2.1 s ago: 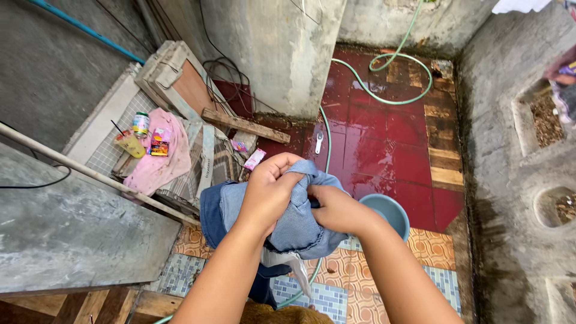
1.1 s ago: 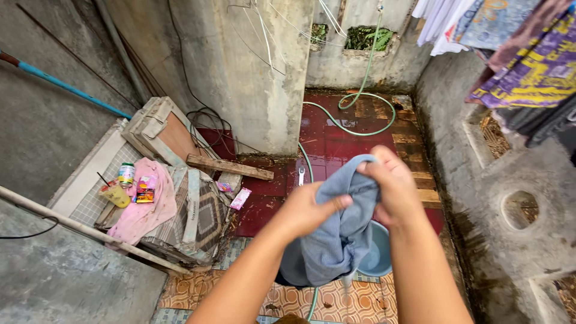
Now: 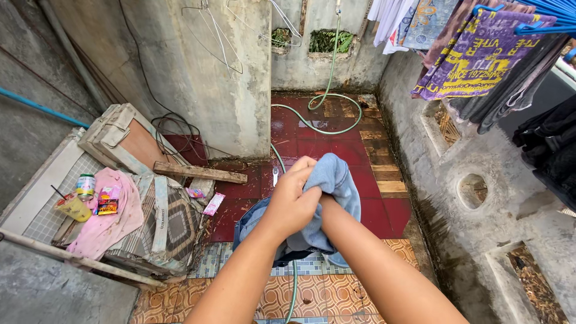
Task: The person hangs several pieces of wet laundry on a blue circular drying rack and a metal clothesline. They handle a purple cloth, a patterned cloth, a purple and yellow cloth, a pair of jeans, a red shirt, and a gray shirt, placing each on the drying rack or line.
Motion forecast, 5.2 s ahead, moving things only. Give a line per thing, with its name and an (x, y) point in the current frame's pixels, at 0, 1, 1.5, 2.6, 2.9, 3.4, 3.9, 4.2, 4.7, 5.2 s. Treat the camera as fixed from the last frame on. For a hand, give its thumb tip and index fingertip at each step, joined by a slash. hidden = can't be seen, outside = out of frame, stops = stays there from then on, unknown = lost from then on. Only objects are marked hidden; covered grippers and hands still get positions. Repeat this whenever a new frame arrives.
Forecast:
blue jeans: (320, 202) (272, 151) (266, 147) (253, 155) (263, 155) (261, 171) (252, 183) (264, 170) (254, 162) (258, 191)
left hand: (316, 192)/(330, 182) (239, 114)/(250, 120) (225, 103)/(235, 104) (258, 131)/(264, 134) (269, 135)/(272, 139) (269, 144)/(267, 144) (258, 147)/(257, 140) (255, 160)/(259, 149) (226, 122)/(226, 131) (285, 160)/(276, 160)
right hand: (290, 201)/(284, 190) (391, 131)/(394, 121) (395, 140)/(395, 132) (306, 141)/(307, 134) (277, 161)/(278, 148) (280, 159)/(284, 151) (277, 162)/(277, 168) (295, 141)/(282, 145) (364, 168)/(362, 174) (300, 170)/(294, 163)

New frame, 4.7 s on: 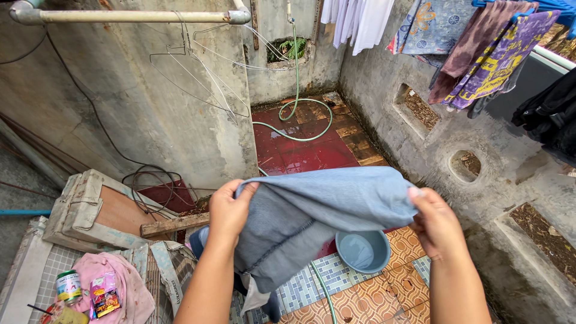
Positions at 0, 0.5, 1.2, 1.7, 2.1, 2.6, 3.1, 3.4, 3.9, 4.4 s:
blue jeans: (297, 216) (323, 254) (357, 265) (367, 261) (353, 235) (343, 211) (292, 212) (324, 237) (360, 222) (393, 206)
left hand: (255, 181)/(256, 190) (347, 213)/(329, 212) (373, 203)/(361, 209) (388, 206)/(373, 208) (333, 217)/(330, 207) (285, 191)/(286, 183) (243, 181)/(243, 176) (303, 159)/(291, 151) (348, 191)/(287, 156) (367, 240)/(354, 240)
right hand: (415, 191)/(412, 198) (359, 216)/(347, 208) (357, 215)/(355, 216) (349, 231)/(335, 228) (376, 201)/(362, 202) (458, 160)/(438, 158) (488, 175)/(490, 177) (384, 222)/(379, 221) (383, 178)/(358, 182) (439, 142)/(414, 137)

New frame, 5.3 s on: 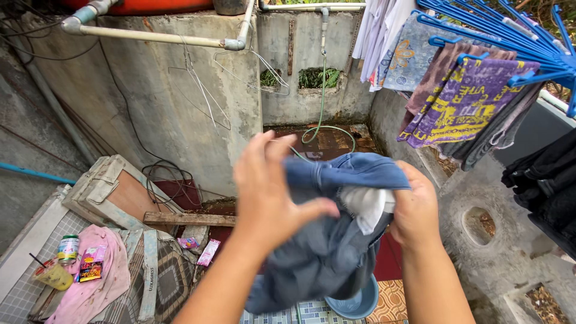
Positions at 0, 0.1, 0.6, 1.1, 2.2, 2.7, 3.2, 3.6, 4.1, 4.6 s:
blue jeans: (328, 234) (336, 256) (308, 256) (328, 224) (292, 228) (288, 224) (290, 260) (277, 261) (249, 228) (233, 204)
left hand: (332, 203)/(300, 150) (351, 236)/(327, 155) (308, 178)/(326, 185) (331, 174)/(348, 184) (247, 175)/(248, 178) (282, 180)/(268, 168) (307, 202)/(296, 189) (300, 202)/(296, 186) (252, 190)/(233, 147) (194, 181)/(187, 163)
right hand: (386, 175)/(377, 175) (362, 175)/(359, 178) (348, 220)/(343, 221) (292, 232)/(289, 235) (361, 180)/(350, 183) (330, 239)/(315, 206) (293, 228)/(288, 225) (275, 228)/(268, 226) (255, 209)/(248, 204) (324, 194)/(318, 182)

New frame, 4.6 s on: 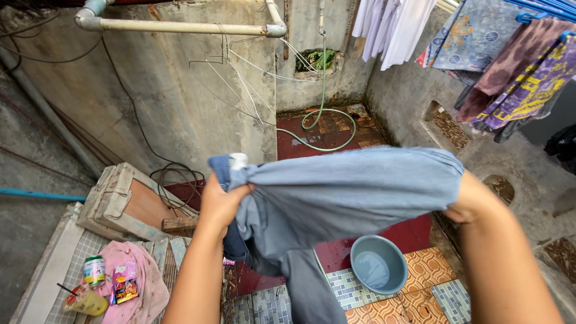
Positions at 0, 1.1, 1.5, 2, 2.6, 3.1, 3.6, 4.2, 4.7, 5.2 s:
blue jeans: (301, 207) (320, 240) (320, 253) (303, 253) (370, 239) (362, 290) outside outside outside outside
left hand: (251, 187)/(238, 168) (311, 192)/(307, 178) (319, 210)/(316, 191) (332, 215)/(334, 184) (360, 251)/(331, 193) (328, 237)/(290, 217) outside/(476, 287) outside outside outside
right hand: (406, 186)/(393, 174) (367, 233)/(371, 232) (345, 227)/(362, 205) (328, 230)/(323, 223) (390, 232)/(381, 204) outside outside outside outside outside

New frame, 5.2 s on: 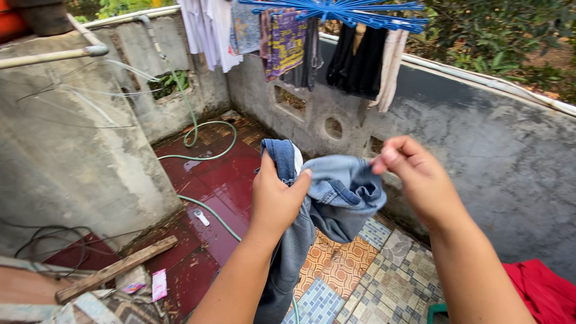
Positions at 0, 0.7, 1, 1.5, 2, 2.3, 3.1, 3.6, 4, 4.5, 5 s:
blue jeans: (311, 212) (414, 191) (498, 159) (516, 139) (449, 157) (414, 148) (334, 203) (292, 206) (287, 209) (295, 212) (309, 222)
white wire hanger: hidden outside outside outside outside (455, 118) (386, 125) (358, 182) (302, 212) (303, 214) (339, 218)
left hand: (307, 170)/(284, 147) (400, 110)/(373, 99) (501, 70)/(463, 56) (560, 44)/(503, 19) (475, 78)/(445, 51) (420, 61)/(388, 44) (338, 140)/(342, 139) (301, 135)/(306, 133) (297, 143)/(292, 129) (299, 145)/(302, 134) (316, 135)/(335, 161)
right hand: (378, 156)/(373, 159) (554, 149)/(550, 140) outside outside outside (416, 153)/(439, 143) (397, 95)/(388, 106) (387, 153)/(393, 179) (327, 174)/(334, 197) (330, 173)/(333, 196) (333, 202)/(351, 208)

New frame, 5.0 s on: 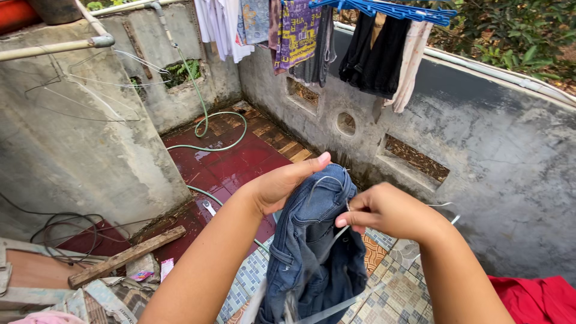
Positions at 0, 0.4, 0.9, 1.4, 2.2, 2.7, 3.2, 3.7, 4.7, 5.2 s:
blue jeans: (313, 248) (300, 249) (342, 231) (330, 223) (295, 192) (259, 197) (258, 217) (252, 197) (299, 188) (322, 181)
white wire hanger: (347, 252) (355, 244) (342, 191) (388, 196) (339, 155) (286, 144) (250, 183) (244, 162) (305, 155) (342, 156)
left hand: (324, 153)/(345, 180) (326, 145)/(354, 191) (320, 266)/(315, 237) (281, 229)/(270, 219) (275, 153)/(274, 150) (217, 150)/(214, 146) (190, 197)/(191, 184) (193, 177)/(192, 166) (250, 148)/(245, 137) (218, 125)/(209, 126)
right hand: (340, 225)/(360, 231) (342, 212)/(358, 213) (365, 161)/(372, 166) (380, 168)/(396, 164) (321, 200)/(336, 196) (281, 213)/(279, 199) (314, 159)/(320, 159) (315, 167)/(323, 148) (349, 135)/(347, 120) (397, 145)/(383, 130)

